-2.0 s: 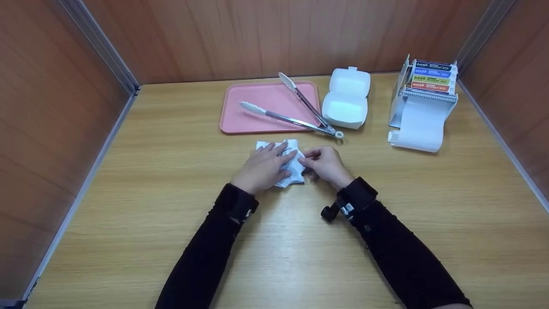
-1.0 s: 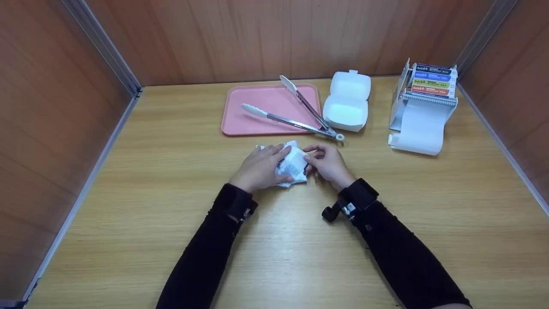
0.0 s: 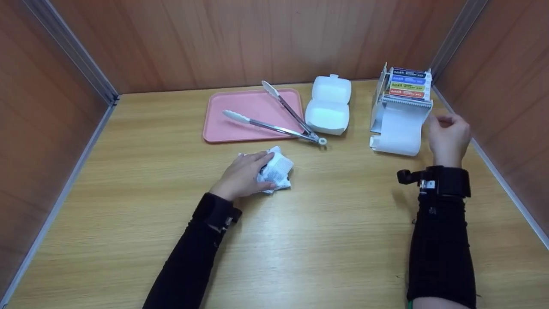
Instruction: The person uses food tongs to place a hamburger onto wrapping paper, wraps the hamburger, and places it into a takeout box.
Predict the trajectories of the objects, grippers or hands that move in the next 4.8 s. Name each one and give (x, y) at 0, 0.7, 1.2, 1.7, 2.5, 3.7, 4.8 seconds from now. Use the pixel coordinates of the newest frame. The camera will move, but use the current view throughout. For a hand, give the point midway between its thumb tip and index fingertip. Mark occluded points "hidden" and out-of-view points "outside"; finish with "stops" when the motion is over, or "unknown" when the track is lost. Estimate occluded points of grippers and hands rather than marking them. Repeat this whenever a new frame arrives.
dark blue label sticker: hidden hidden hidden hidden (407, 100) (405, 101) (392, 84)

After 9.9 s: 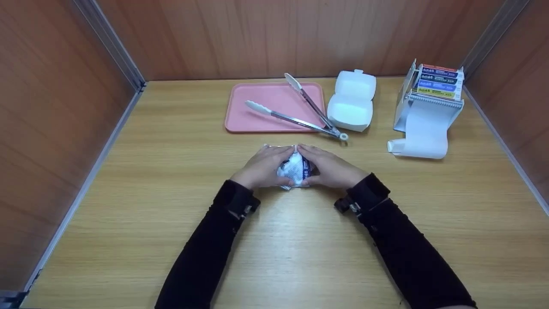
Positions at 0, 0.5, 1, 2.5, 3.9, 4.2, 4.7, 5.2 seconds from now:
hamburger wrapped in white printed paper: (293, 167) (292, 166) hidden (238, 160) (235, 162) stops
white and green clamshell takeout box: (352, 103) (352, 103) (351, 103) (359, 104) (310, 149) (305, 165) (301, 169) (295, 163)
dark blue label sticker: (306, 167) (305, 165) hidden (248, 153) (237, 144) stops
right hand: (295, 166) (335, 117) (366, 122) (371, 126) (339, 170) (335, 186) (331, 193) (276, 163)

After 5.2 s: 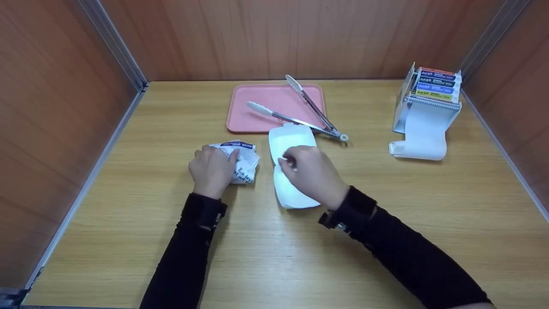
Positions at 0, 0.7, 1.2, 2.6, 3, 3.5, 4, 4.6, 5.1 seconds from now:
hamburger wrapped in white printed paper: (236, 162) (233, 161) (235, 143) (298, 180) (300, 181) (301, 183) (302, 181) (299, 183) (300, 185)
white and green clamshell takeout box: (293, 167) (293, 167) (293, 167) (293, 167) (298, 160) (301, 163) stops
dark blue label sticker: (237, 145) (236, 145) (239, 124) hidden hidden hidden hidden hidden hidden
left hand: (225, 161) (218, 159) (220, 135) (292, 181) (291, 183) (290, 187) (293, 186) (282, 195) (282, 194)
right hand: (278, 162) (235, 169) (244, 147) (309, 185) stops

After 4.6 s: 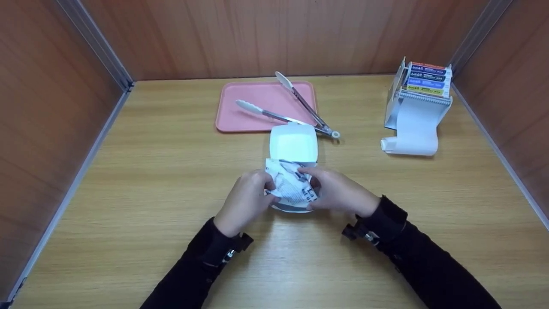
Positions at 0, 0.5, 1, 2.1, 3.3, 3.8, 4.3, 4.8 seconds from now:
left hand: (273, 196) (273, 194) (269, 186) (279, 183) (283, 180) (284, 183) (283, 181) (279, 182)

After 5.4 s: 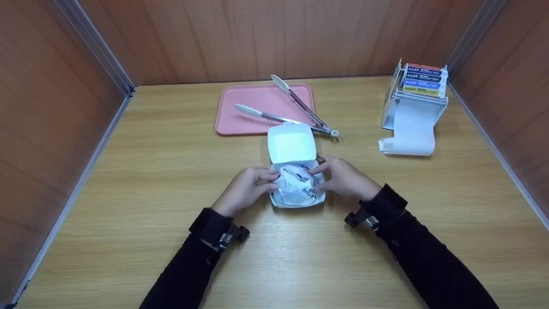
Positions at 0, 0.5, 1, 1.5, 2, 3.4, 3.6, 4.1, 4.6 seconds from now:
white and green clamshell takeout box: (294, 165) (293, 164) (294, 161) (295, 162) (295, 170) (298, 175) (298, 175) stops
right hand: (308, 183) (306, 182) (307, 181) (313, 170) (310, 165) (310, 176) (310, 176) (304, 178) (305, 176)

